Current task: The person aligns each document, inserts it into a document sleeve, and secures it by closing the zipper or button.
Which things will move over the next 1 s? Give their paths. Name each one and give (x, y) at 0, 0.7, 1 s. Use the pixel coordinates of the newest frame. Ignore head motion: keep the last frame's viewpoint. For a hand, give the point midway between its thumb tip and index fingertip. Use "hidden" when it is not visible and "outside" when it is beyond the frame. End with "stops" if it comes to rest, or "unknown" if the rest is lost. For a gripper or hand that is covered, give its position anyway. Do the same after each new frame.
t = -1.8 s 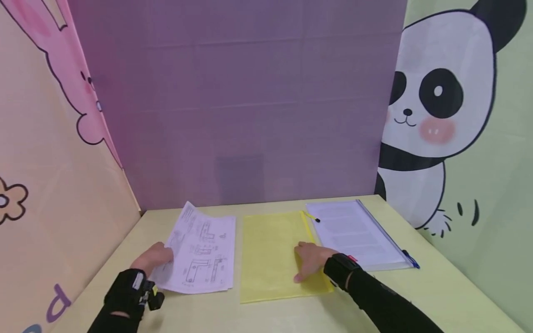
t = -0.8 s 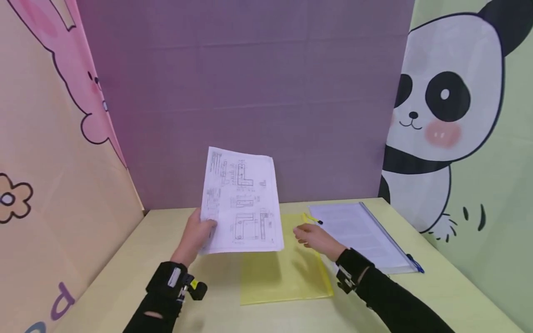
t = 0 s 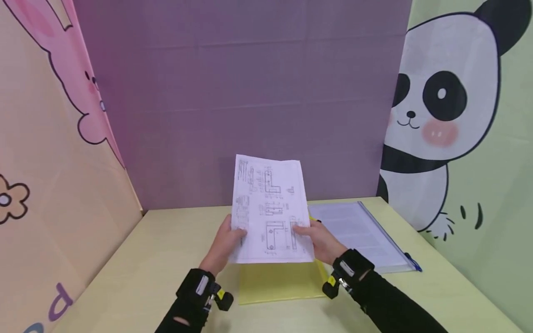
white technical drawing document: (270, 209) (288, 215) (301, 219)
left hand: (246, 221) (267, 244) (274, 263)
right hand: (290, 222) (307, 230) (321, 232)

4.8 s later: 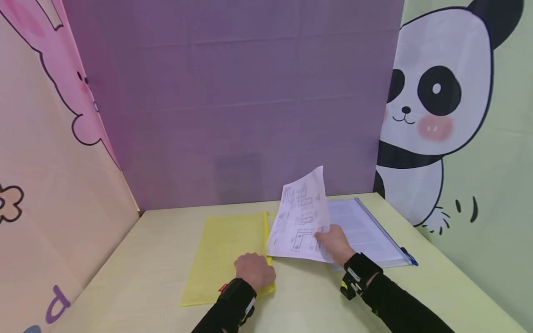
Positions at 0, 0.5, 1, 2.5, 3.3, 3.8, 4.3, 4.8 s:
white technical drawing document: (302, 219) (299, 225) (297, 236) (290, 242) (289, 246) (282, 247) (276, 248) (277, 248)
right hand: (318, 232) (314, 239) (316, 247) (306, 253) (318, 260) (309, 261) (305, 262) (310, 262)

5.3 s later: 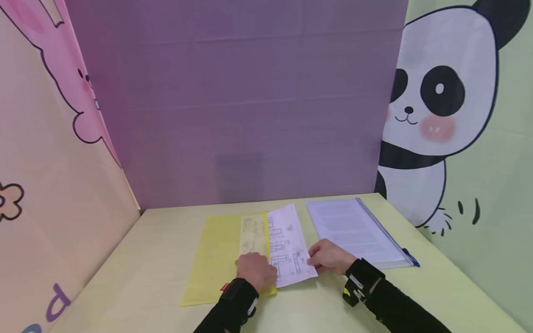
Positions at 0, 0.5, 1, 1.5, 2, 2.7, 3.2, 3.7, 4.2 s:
white technical drawing document: (273, 248) (272, 247) (272, 248) (268, 248) (267, 248) (254, 249) (254, 249) (249, 250) (245, 251)
right hand: (307, 263) (305, 265) (306, 263) (301, 263) (301, 261) (289, 266) (291, 267) (285, 268) (281, 270)

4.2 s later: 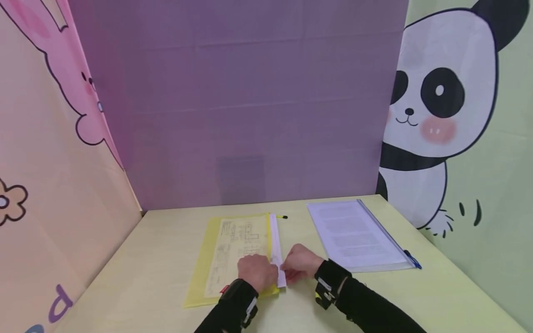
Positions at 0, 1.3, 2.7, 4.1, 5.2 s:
left hand: (269, 271) (268, 266) (277, 258) (264, 262) (266, 263)

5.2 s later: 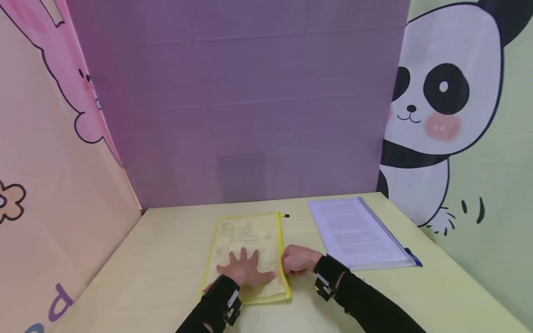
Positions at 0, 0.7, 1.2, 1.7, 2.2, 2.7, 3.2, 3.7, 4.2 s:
white technical drawing document: (247, 255) (246, 256) (247, 259) (254, 264) stops
yellow zippered document sleeve: (247, 256) (246, 257) (247, 260) (254, 265) stops
right hand: (291, 272) (288, 275) (297, 260) (313, 242) (320, 243) (317, 237) (322, 243) (326, 245) (321, 245)

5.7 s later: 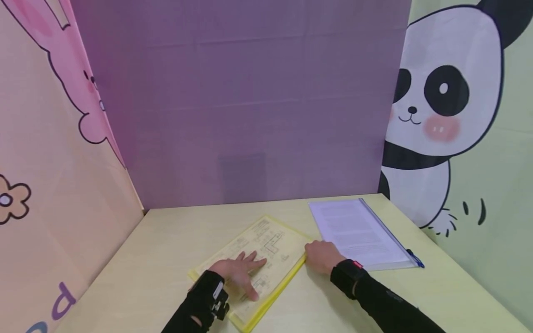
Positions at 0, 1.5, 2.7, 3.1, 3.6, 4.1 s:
left hand: (264, 278) (267, 277) (270, 273) (270, 273) (272, 273) (277, 272)
right hand: (312, 257) (304, 262) (300, 254) (299, 264) (298, 262) (297, 254)

